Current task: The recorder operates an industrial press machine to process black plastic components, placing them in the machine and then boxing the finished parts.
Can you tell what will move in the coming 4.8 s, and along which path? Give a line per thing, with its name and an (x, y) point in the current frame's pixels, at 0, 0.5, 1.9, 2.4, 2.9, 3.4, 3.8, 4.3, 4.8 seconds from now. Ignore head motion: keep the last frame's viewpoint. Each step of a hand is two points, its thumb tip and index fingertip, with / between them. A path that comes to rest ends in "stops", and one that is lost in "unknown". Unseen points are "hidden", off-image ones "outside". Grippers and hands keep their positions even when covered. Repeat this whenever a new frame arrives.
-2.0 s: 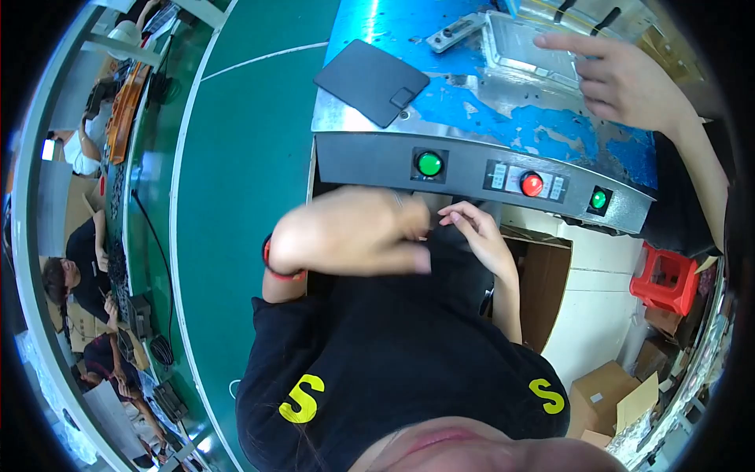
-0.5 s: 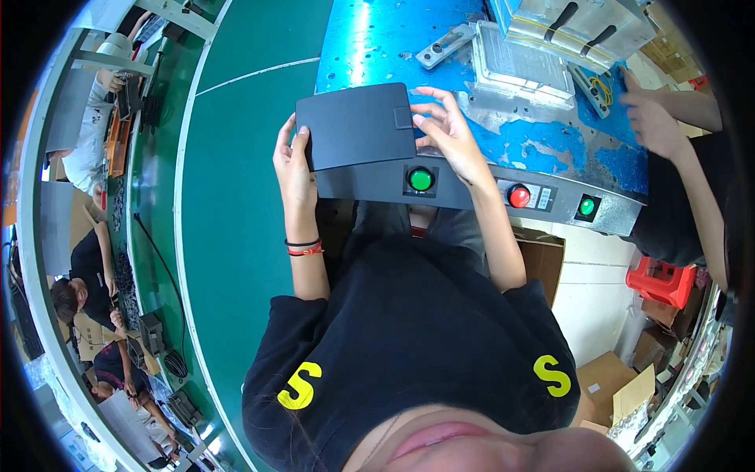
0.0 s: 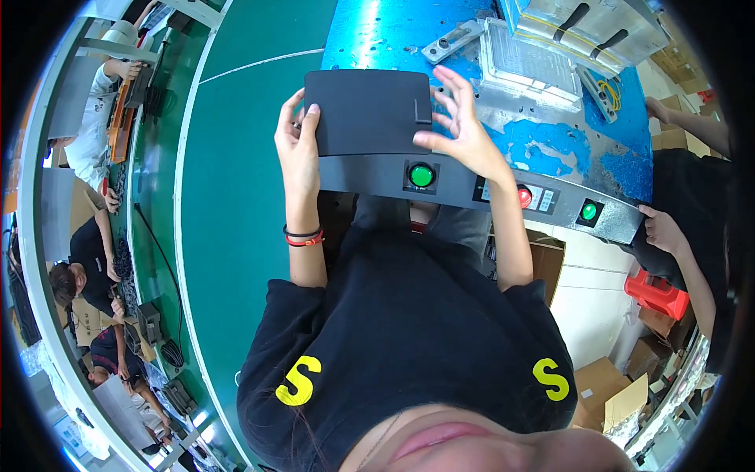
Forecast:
flat black plastic cover: (367, 112) (459, 96) (370, 113) (382, 129) (390, 112) (422, 115) (419, 109) (412, 114) (425, 131)
left hand: (315, 105)/(310, 90) (292, 116)/(328, 91) (309, 113)/(323, 105) (322, 130)/(335, 117) (322, 111)/(332, 103) (362, 126)/(370, 110) (346, 114)/(363, 108) (347, 117)/(358, 117) (348, 136)/(366, 127)
right hand: (417, 131)/(441, 69) (503, 99)/(491, 83) (417, 142)/(442, 62) (434, 129)/(428, 103) (451, 112)/(439, 86) (459, 120)/(463, 87) (459, 135)/(477, 88) (427, 186)/(450, 90) (450, 162)/(480, 101)

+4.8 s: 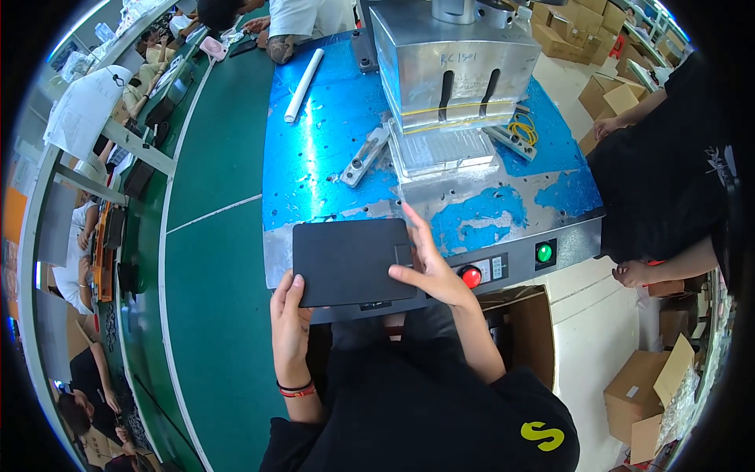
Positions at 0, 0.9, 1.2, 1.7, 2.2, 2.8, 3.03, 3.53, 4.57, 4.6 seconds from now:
flat black plastic cover: (353, 261) (339, 253) (345, 240) (378, 227) stops
left hand: (296, 278)/(311, 266) (284, 264)/(300, 255) (265, 262)/(295, 249) (264, 270)/(275, 263) (261, 270)/(276, 265) (300, 245)/(292, 237) (308, 249)/(298, 238) (319, 248)/(301, 231) (272, 268)/(288, 276) (273, 269)/(289, 272)
right hand: (389, 276)/(402, 207) (373, 302)/(354, 223) (380, 293)/(368, 209) (405, 286)/(392, 209) (409, 284)/(390, 212) (417, 281)/(397, 210) (415, 281)/(395, 210) (417, 282)/(397, 213) stops

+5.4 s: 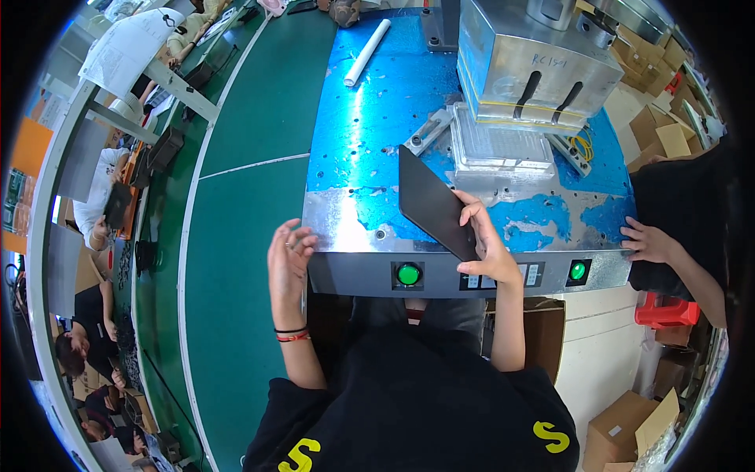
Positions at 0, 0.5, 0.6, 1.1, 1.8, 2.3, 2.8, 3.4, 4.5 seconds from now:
flat black plastic cover: (434, 205) (431, 205) (430, 206) (427, 210) (433, 203) (411, 236) (373, 250) (384, 258) (416, 229)
left hand: (284, 228)/(296, 221) (263, 170)/(282, 161) (262, 170)/(281, 158) (260, 166)/(275, 153) (259, 248)/(266, 218) (309, 233)/(344, 219) (319, 257)/(326, 230) (325, 260)/(338, 236) (279, 250)/(289, 230)
right hand: (454, 271)/(462, 222) (452, 272)/(461, 224) (451, 272)/(459, 225) (449, 273)/(458, 228) (455, 269)/(464, 220) (435, 292)/(447, 245) (415, 256)/(421, 219) (419, 260)/(419, 233) (452, 233)/(455, 213)

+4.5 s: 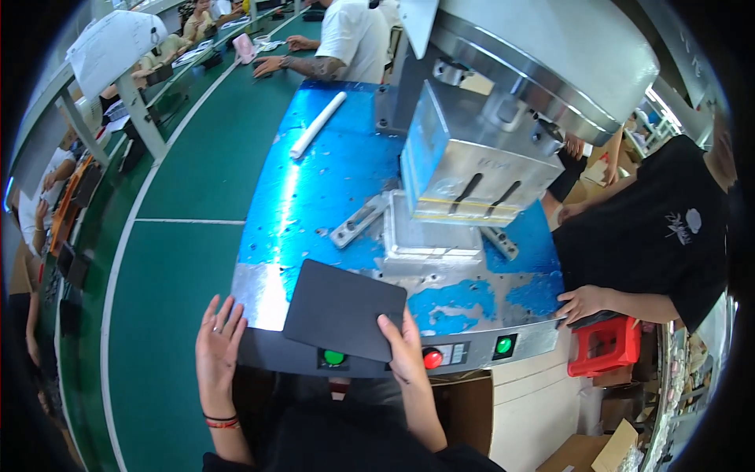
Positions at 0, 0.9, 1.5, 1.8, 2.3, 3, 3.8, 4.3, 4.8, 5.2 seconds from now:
flat black plastic cover: (344, 310) (360, 306) (357, 304) (331, 292) (325, 293) (383, 296) (303, 287) (306, 288) stops
black plastic base with cable: hidden hidden (182, 174) (169, 236) (156, 282) (304, 281) hidden hidden hidden hidden
right hand: (381, 317)/(384, 296) (396, 314)/(398, 293) (393, 310)/(395, 288) (362, 283)/(381, 250) (348, 338)/(348, 277) (409, 356)/(416, 279) (334, 318)/(309, 250) (337, 323)/(318, 249) (337, 331)/(328, 253) (339, 329)/(327, 256)

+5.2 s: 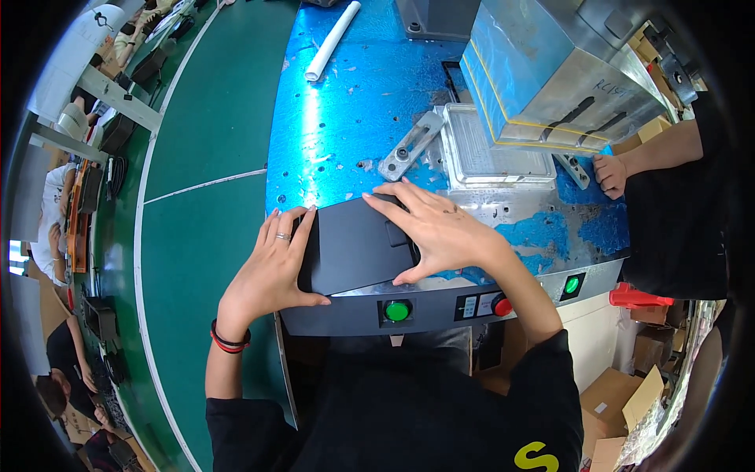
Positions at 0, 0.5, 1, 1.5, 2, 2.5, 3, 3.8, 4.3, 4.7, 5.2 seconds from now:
flat black plastic cover: (356, 244) (358, 243) (355, 241) (360, 241) (365, 242) (364, 244) (360, 245) (372, 252) (525, 173) (512, 159) (514, 162)
left hand: (323, 301)/(310, 207) (326, 299)/(313, 201) (317, 297)/(308, 202) (316, 300)/(306, 203) (326, 302)/(316, 205) (325, 299)/(314, 206) (325, 298)/(311, 207) (341, 304)/(329, 214) (495, 206)/(489, 131) (479, 180)/(473, 134) (447, 284)/(453, 229)
right hand: (399, 281)/(374, 195) (407, 287)/(382, 194) (447, 257)/(440, 224) (415, 277)/(411, 193) (406, 271)/(379, 192) (407, 268)/(376, 193) (402, 271)/(369, 191) (391, 298)/(403, 211) (586, 161)/(583, 145) (558, 157)/(551, 143) (592, 234)/(594, 219)

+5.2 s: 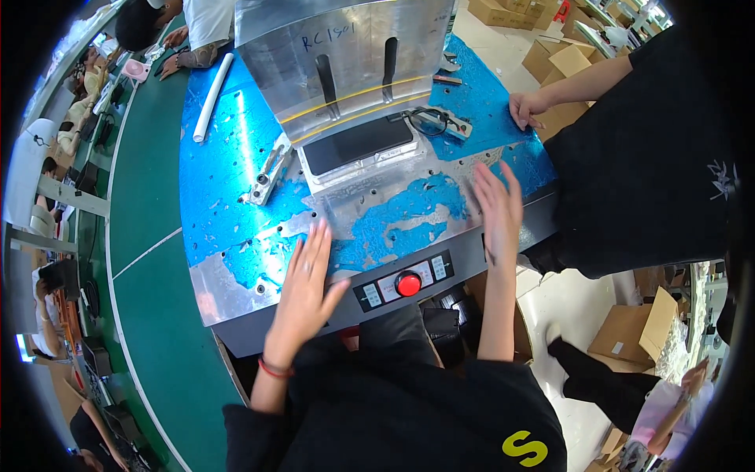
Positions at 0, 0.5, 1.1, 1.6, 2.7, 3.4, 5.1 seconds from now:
flat black plastic cover: (357, 144) (357, 144) (357, 144) (357, 144) (357, 144) (360, 140) outside
left hand: (345, 282)/(328, 230) (328, 348)/(313, 328) (293, 340)/(283, 323) (291, 336)/(283, 321) (346, 191)/(338, 173) (322, 160)/(332, 136) outside
right hand: (496, 180)/(499, 163) (490, 268)/(498, 247) (526, 300)/(532, 304) (539, 329)/(552, 329) (514, 333)/(527, 337) (473, 329)/(482, 330) (347, 322)/(349, 322)

